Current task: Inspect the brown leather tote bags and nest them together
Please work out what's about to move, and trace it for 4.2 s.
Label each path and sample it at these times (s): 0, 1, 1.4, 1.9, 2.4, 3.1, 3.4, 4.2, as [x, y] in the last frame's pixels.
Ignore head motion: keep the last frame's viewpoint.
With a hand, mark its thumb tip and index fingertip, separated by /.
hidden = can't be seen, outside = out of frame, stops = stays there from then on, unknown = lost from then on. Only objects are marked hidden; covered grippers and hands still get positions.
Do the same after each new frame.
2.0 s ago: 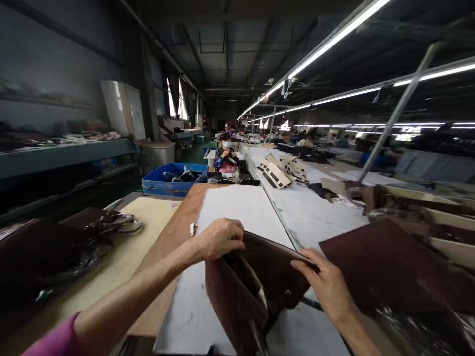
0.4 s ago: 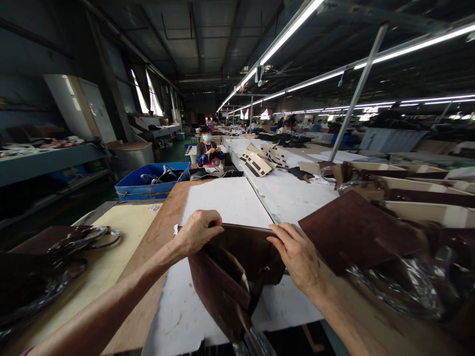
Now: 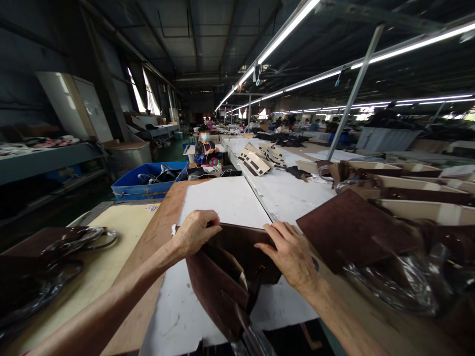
brown leather tote bag: [230, 275] [230, 274] [230, 274] [228, 276] [228, 279] [230, 277] [232, 274] [216, 276]
left hand: [219, 228]/[216, 232] [216, 228]/[215, 232] [216, 227]/[214, 230] [220, 227]/[226, 227] [222, 229]/[225, 230] [221, 228]/[226, 230] [222, 228]/[226, 230] [218, 234]/[225, 236]
right hand: [258, 243]/[262, 232] [261, 232]/[264, 240] [260, 231]/[264, 237] [247, 227]/[249, 235] [231, 227]/[230, 234] [270, 231]/[272, 241] [274, 231]/[276, 241] [232, 234]/[236, 244]

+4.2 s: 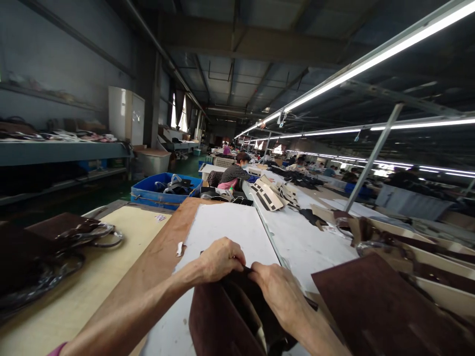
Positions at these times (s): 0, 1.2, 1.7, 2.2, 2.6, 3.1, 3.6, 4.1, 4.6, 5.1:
brown leather tote bag: [234, 316] [236, 310] [286, 314] [278, 322] [259, 296] [253, 294] [255, 289] [249, 286] [248, 289] [248, 291]
left hand: [241, 268]/[246, 271] [238, 266]/[244, 267] [246, 305]/[246, 274] [243, 301]/[243, 276] [214, 288]/[224, 280] [223, 284]/[231, 274] [231, 272]/[232, 267] [225, 263]/[227, 268] [224, 266]/[227, 270] [225, 267]/[228, 267]
right hand: [255, 272]/[256, 284] [245, 276]/[244, 275] [282, 253]/[288, 263] [291, 276]/[298, 293] [306, 279]/[310, 296] [264, 277]/[254, 262] [255, 252]/[257, 258] [256, 246]/[253, 250] [254, 245]/[244, 242] [252, 245]/[246, 246]

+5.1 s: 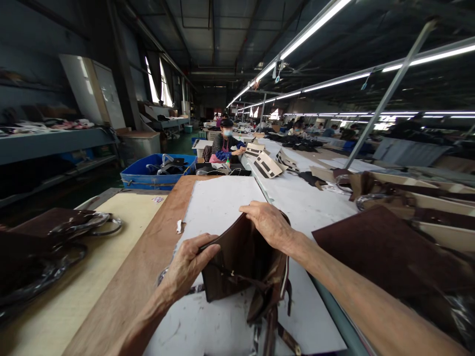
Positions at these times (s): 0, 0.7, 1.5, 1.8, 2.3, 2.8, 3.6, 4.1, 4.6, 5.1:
brown leather tote bag: [246, 265] [228, 286] [240, 274] [238, 280] [235, 283] [241, 280] [235, 286] [236, 288] [238, 290] [238, 292]
left hand: [217, 247]/[222, 243] [190, 263]/[199, 263] [231, 234]/[234, 234] [222, 240]/[244, 230] [219, 233]/[227, 233] [229, 223]/[240, 222] [235, 224]/[240, 225] [238, 224]/[238, 228] [239, 223]/[236, 228] [243, 224]/[238, 230]
right hand: [248, 217]/[242, 219] [237, 226]/[236, 235] [263, 239]/[272, 205] [275, 239]/[267, 234] [272, 241]/[262, 240] [270, 241]/[263, 242] [258, 229]/[253, 219] [254, 224]/[256, 231] [246, 221]/[246, 227] [269, 230]/[274, 242]

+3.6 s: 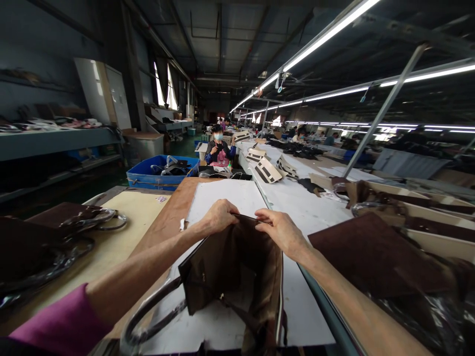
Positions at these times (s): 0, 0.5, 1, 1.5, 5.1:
left hand: [237, 221]/[241, 222] [240, 221]/[239, 225] [241, 220]/[238, 225] [244, 221]/[239, 227] [192, 225]/[200, 223]
right hand: [258, 226]/[254, 218] [254, 222]/[256, 228] [247, 219]/[247, 224] [267, 227]/[272, 239] [253, 269]/[257, 270]

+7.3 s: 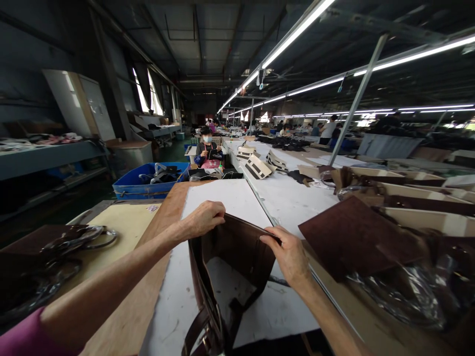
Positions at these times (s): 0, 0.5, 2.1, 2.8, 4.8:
brown leather tote bag: [230, 267] [227, 267] [234, 274] [242, 281] [186, 310]
left hand: [223, 219]/[218, 224] [220, 218]/[218, 224] [223, 239]/[231, 229] [225, 247]/[233, 221] [153, 295]/[157, 292]
right hand: [263, 235]/[262, 233] [254, 229]/[255, 236] [257, 237]/[263, 242] [261, 231]/[265, 237] unknown

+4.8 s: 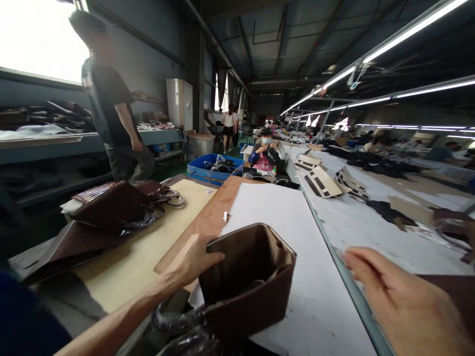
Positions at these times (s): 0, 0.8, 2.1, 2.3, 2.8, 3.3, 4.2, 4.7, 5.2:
brown leather tote bag: [245, 282] [242, 265] [259, 306] [258, 307] [261, 307] [259, 307] [258, 301] [255, 300] [285, 308]
left hand: [224, 255]/[224, 255] [228, 268]/[224, 265] [228, 256]/[232, 258] [229, 255]/[232, 253] [226, 252]/[231, 257] [226, 253]/[232, 261] [251, 250]/[257, 238] [270, 241]/[279, 243] [264, 239]/[267, 244]

